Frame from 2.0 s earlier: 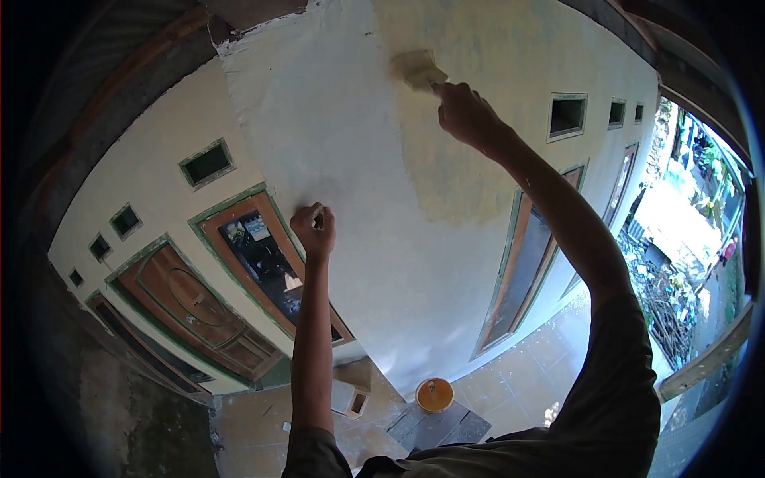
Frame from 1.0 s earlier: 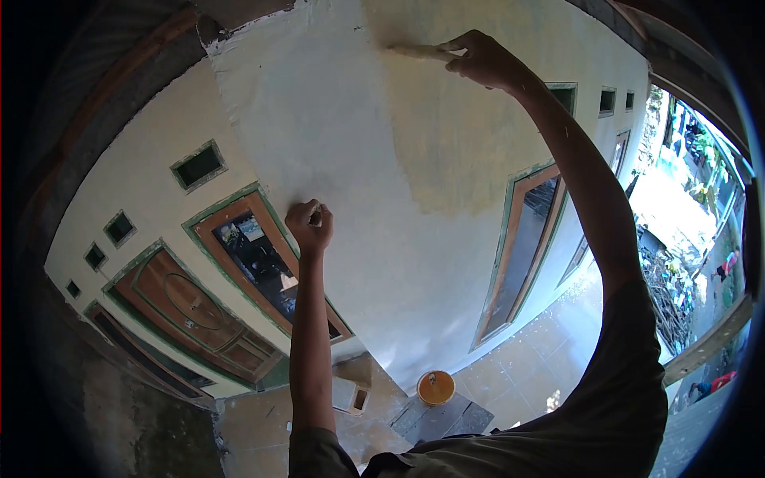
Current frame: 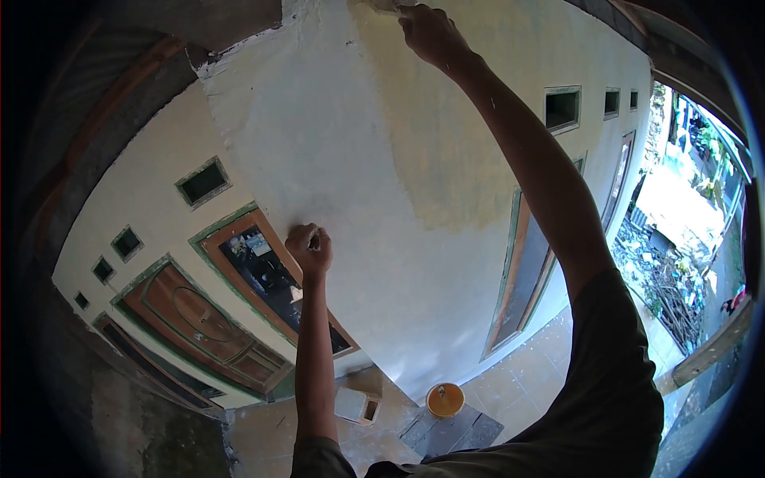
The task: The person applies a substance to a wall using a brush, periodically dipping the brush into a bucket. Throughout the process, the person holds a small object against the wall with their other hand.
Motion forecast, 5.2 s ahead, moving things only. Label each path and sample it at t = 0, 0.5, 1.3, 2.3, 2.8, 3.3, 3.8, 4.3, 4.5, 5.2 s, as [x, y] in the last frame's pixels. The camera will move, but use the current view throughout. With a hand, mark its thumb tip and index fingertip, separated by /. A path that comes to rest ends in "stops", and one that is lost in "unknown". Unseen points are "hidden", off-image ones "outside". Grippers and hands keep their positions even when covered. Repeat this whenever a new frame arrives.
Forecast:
wide paint brush: [385, 6] [405, 53] [429, 144] [399, 30] [406, 17] [462, 235] [449, 91] [435, 35] [430, 21] [462, 240]
right hand: [408, 20]/[407, 19] [422, 83]/[421, 77] [448, 174]/[444, 162] [424, 16]/[437, 17] [423, 37]/[425, 31] [479, 235]/[478, 228] [466, 75]/[462, 79] outside [444, 42]/[449, 38] [482, 237]/[471, 229]

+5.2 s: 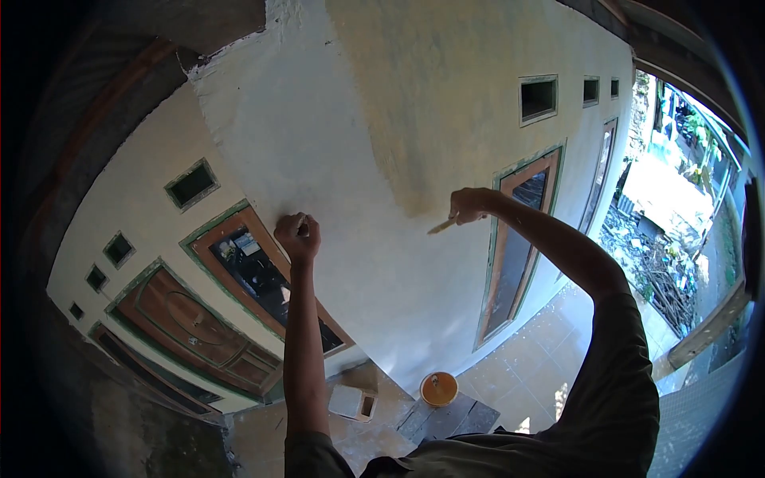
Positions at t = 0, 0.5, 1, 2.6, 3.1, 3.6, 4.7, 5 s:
wide paint brush: [443, 226] [382, 9] hidden [361, 31] [392, 103] [416, 168] hidden hidden
right hand: [462, 221]/[452, 215] [403, 0]/[415, 1] outside [384, 19]/[394, 23] [376, 8]/outside [441, 193]/[436, 186] outside [386, 13]/[388, 9]

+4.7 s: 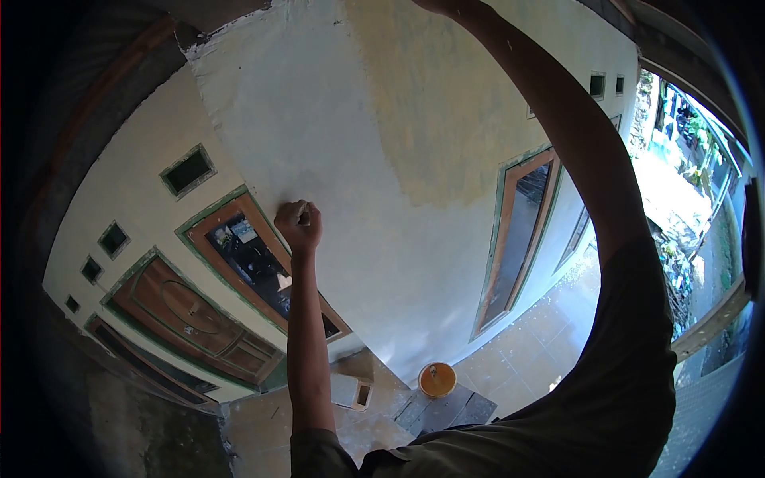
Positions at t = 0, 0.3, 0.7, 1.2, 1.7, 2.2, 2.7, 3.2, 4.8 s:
wide paint brush: hidden hidden [389, 63] [440, 254] [426, 165] [423, 152] [415, 93] hidden hidden
right hand: outside outside [406, 97]/[400, 79] [455, 250]/[450, 238] [452, 173]/[449, 166] [444, 168]/[442, 163] [434, 106]/[433, 109] outside outside

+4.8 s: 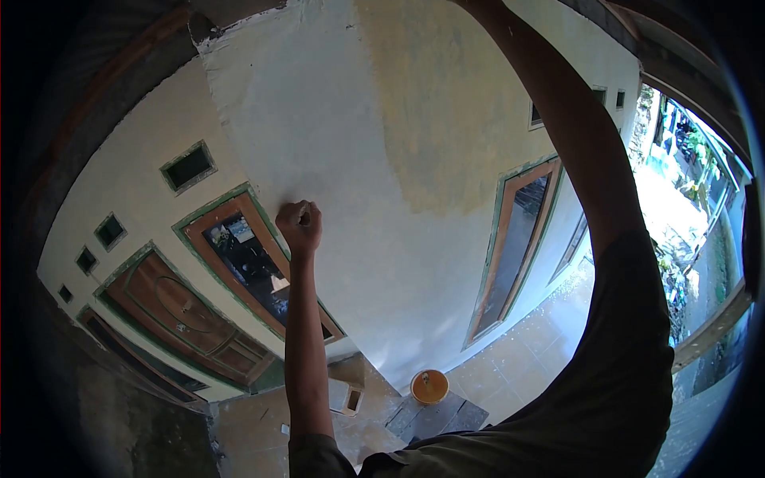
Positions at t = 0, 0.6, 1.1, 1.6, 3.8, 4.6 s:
wide paint brush: hidden [441, 222] [450, 138] hidden hidden [457, 314]
right hand: outside [462, 243]/[454, 229] [473, 144]/[463, 130] outside outside [465, 322]/[469, 316]

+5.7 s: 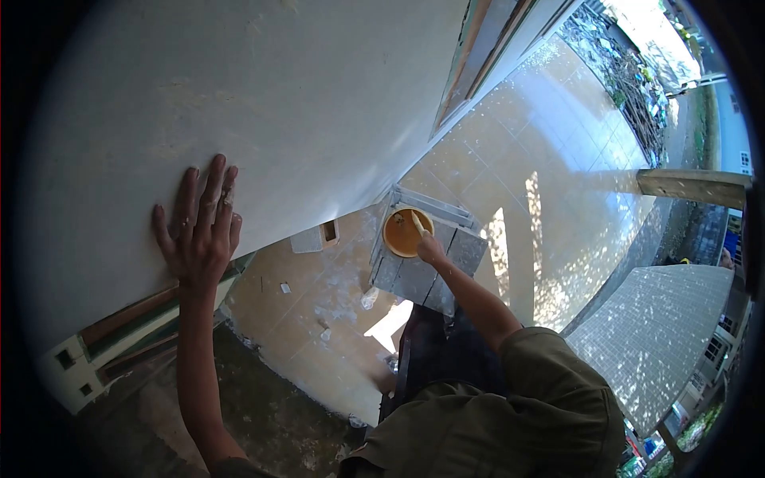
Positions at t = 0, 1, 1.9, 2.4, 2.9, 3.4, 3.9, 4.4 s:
wide paint brush: [418, 226] [410, 228] [424, 237] [426, 245] [423, 243] [425, 245] [410, 199] hidden
left hand: [221, 205]/[232, 172] [234, 212]/[257, 181] [245, 216]/[260, 180] unknown
right hand: [420, 240]/[422, 237] [406, 237]/[411, 235] [434, 262]/[436, 256] [437, 267]/[438, 262] [437, 265]/[437, 262] [437, 264]/[437, 260] [443, 245]/[447, 232] unknown

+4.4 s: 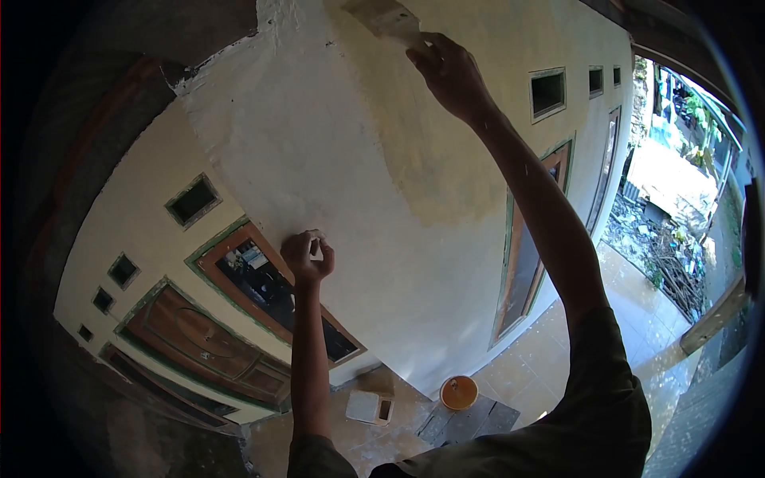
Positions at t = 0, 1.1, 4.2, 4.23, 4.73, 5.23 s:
wide paint brush: [392, 22] outside [317, 7] [320, 12] [323, 16] hidden
right hand: [413, 55]/[422, 43] outside [359, 13]/[356, 7] [364, 20]/[359, 12] outside outside

